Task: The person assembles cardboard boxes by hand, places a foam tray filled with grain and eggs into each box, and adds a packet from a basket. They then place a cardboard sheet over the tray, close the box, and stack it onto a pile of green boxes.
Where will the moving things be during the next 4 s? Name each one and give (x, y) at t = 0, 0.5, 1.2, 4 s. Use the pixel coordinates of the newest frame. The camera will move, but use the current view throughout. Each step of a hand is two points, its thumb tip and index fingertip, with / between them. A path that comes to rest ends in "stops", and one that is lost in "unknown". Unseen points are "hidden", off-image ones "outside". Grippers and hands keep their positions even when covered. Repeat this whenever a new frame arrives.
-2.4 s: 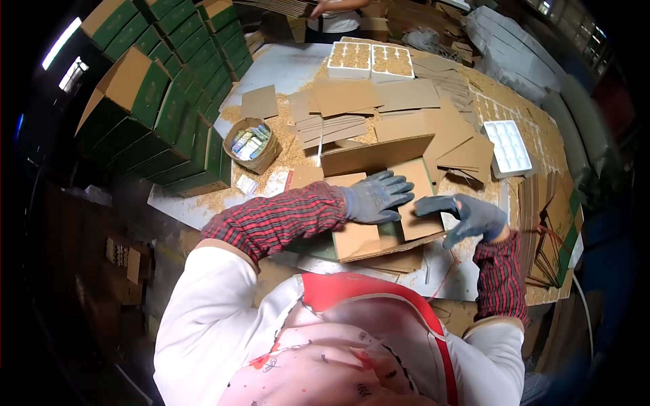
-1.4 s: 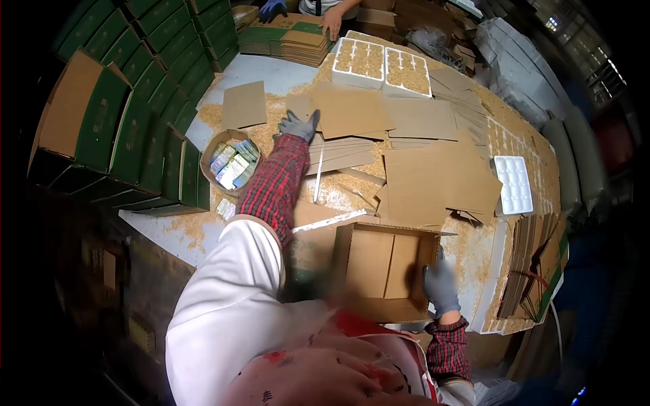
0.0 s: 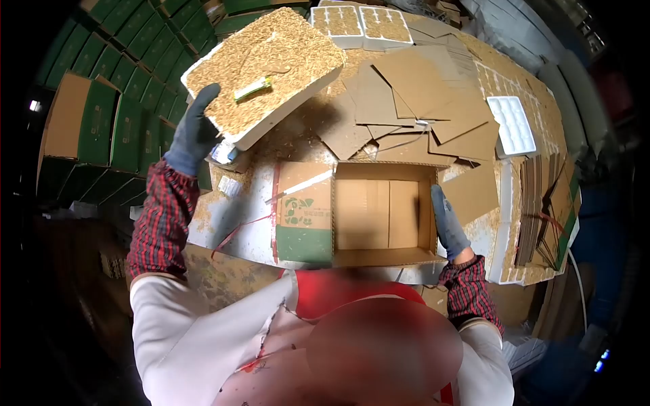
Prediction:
green and brown cardboard box: (386, 215) (409, 223) (48, 120) (48, 120)
foam tray filled with grain: (264, 73) (386, 211) (377, 215) hidden
brown cardboard sheet: (469, 193) (469, 193) (496, 180) hidden
left hand: (212, 98)/(223, 85) (333, 186)/(336, 185) (354, 212)/(342, 211) (176, 265)/(175, 261)
right hand: (434, 206)/(430, 187) (413, 211)/(413, 187) (529, 187)/(530, 181) (265, 231)/(255, 215)

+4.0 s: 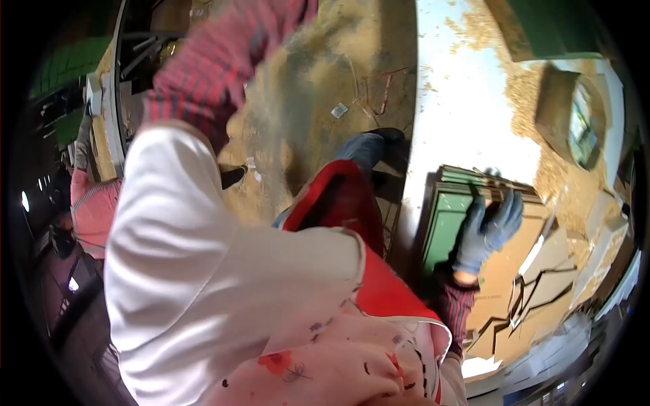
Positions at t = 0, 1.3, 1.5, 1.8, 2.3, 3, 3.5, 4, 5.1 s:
green and brown cardboard box: (482, 269) (482, 269) (482, 269) (473, 286) (470, 373) outside (468, 388) (463, 366) (470, 360)
foam tray filled with grain: hidden hidden hidden hidden hidden hidden hidden (588, 251) (583, 288)
small printed packet: hidden (577, 108) (610, 139) hidden hidden hidden hidden hidden hidden
left hand: outside (552, 153)/(573, 145) (578, 159)/(582, 147) (496, 242)/(518, 191) (486, 371)/(485, 344) (476, 399)/(493, 404) (465, 377)/(476, 370) (525, 270)/(535, 261) (603, 275)/(604, 256)
right hand: (484, 197)/(510, 188) (484, 205)/(504, 199) (489, 221)/(509, 217) (455, 313)/(454, 330) (469, 382)/(471, 376) (444, 392)/(466, 384) (442, 377)/(449, 379) (463, 369)/(466, 367) (466, 357)/(473, 352)

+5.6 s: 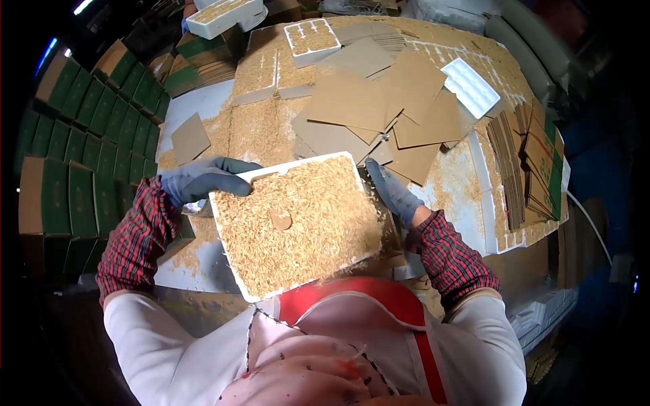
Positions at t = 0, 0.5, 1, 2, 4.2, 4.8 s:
green and brown cardboard box: (381, 233) (333, 228) (306, 233) (306, 233) (25, 208) (25, 194)
green and brown cardboard box: (268, 236) (268, 236) (268, 236) (268, 236) (268, 236) (327, 224)
foam tray filled with grain: (298, 225) (333, 228) (308, 242) (308, 242) hidden hidden
brown cardboard sheet: (347, 99) (347, 99) (335, 100) (310, 180) hidden hidden
left hand: (246, 192)/(264, 173) (303, 205)/(311, 189) (302, 207)/(299, 207) (285, 246)/(289, 230) (43, 270)/(39, 269) (244, 229)/(257, 222)
right hand: (369, 164)/(363, 169) (375, 159)/(365, 172) (333, 125)/(336, 97) (350, 218)/(326, 195) (73, 207)/(79, 181) (399, 194)/(405, 198)

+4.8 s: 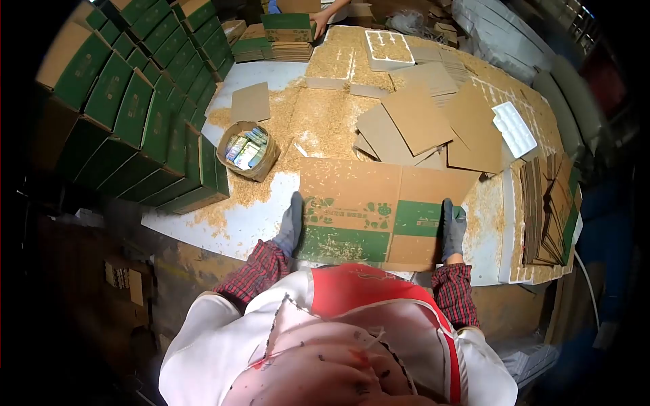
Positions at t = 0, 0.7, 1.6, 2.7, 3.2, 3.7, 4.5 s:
green and brown cardboard box: (378, 213) (429, 217) (404, 217) (399, 215) (395, 211) (436, 232) (401, 212)
foam tray filled with grain: (331, 61) (331, 61) (331, 61) (315, 109) (328, 100) (389, 193) (394, 216)
left hand: (299, 195)/(308, 195) (373, 196)/(375, 168) (360, 173)/(363, 171) (295, 118)/(291, 129) (300, 128)/(295, 102) (366, 181)/(372, 154) (300, 150)/(295, 143)
right hand: (448, 201)/(449, 207) (445, 223)/(447, 206) (466, 191)/(466, 176) (444, 193)/(444, 188) (441, 193)/(443, 184) (451, 173)/(435, 180) (444, 131)/(454, 125)

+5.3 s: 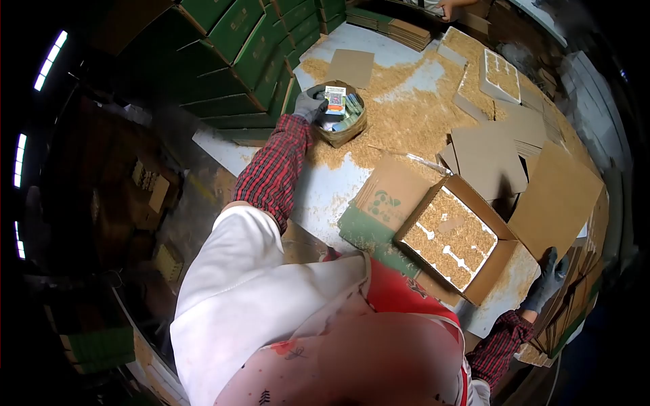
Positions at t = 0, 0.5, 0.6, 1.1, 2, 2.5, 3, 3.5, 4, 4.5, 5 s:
green and brown cardboard box: (386, 213) (386, 213) (386, 213) (386, 213) (386, 213) (386, 213) (386, 213) (386, 213) (399, 219) (410, 224) (421, 229)
small printed packet: (334, 100) (465, 236) hidden hidden hidden hidden hidden hidden hidden hidden hidden
brown cardboard sheet: (555, 201) (497, 218) (483, 222) (468, 249) hidden hidden hidden hidden hidden hidden hidden
stack of green boxes: (223, 66) (223, 66) (223, 66) (223, 66) (223, 66) (223, 66) (180, 65) (175, 59) (183, 52) (204, 41) (204, 41)
left hand: (327, 100)/(325, 89) (437, 230)/(452, 224) (425, 256)/(432, 246) (457, 213)/(457, 204) (84, 32)/(92, 23) (88, 40)/(97, 30) (97, 38)/(102, 33) (94, 43)/(96, 42) (178, 85)/(193, 74) (195, 95)/(198, 97) (381, 201)/(375, 179)
right hand: (555, 251)/(555, 248) (521, 279)/(528, 273) (483, 278)/(483, 270) (512, 263)/(515, 252) unknown

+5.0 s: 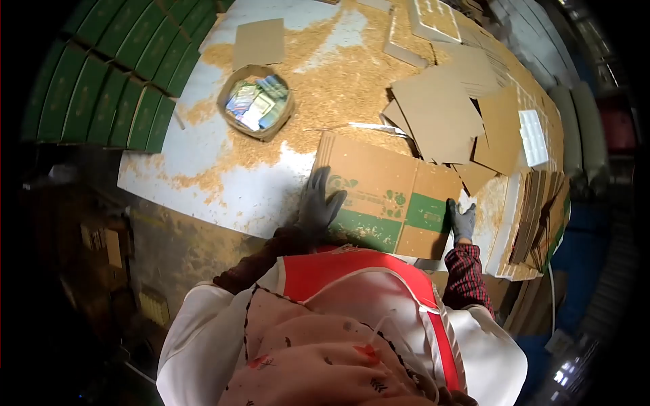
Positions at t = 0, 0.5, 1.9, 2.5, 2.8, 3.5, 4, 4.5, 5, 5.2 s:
green and brown cardboard box: (386, 198) (401, 191) (385, 181) (369, 210) (362, 212) (364, 213) (369, 216) (372, 224) stops
bunch of brown cardboard sheets: (496, 127) (496, 127) (496, 127) (497, 129) (500, 110) (459, 115) stops
bunch of grey cardboard sheets: hidden (494, 65) (494, 65) (494, 65) (494, 65) (494, 65) (494, 79) (469, 66) (476, 93) (477, 90)
left hand: (342, 193)/(327, 171) (350, 168)/(382, 195) (409, 169)/(402, 157) (397, 204)/(390, 181) (398, 201)/(391, 180) (395, 204)/(384, 182) (413, 196)/(403, 167) stops
right hand: (451, 201)/(473, 205) (496, 189)/(491, 186) (517, 222)/(514, 192) (511, 158)/(507, 159) (503, 134)/(502, 136) (485, 161)/(483, 156) (521, 98)/(513, 105) (494, 70)/(488, 71) (494, 116)/(497, 103) (498, 108)/(493, 107)

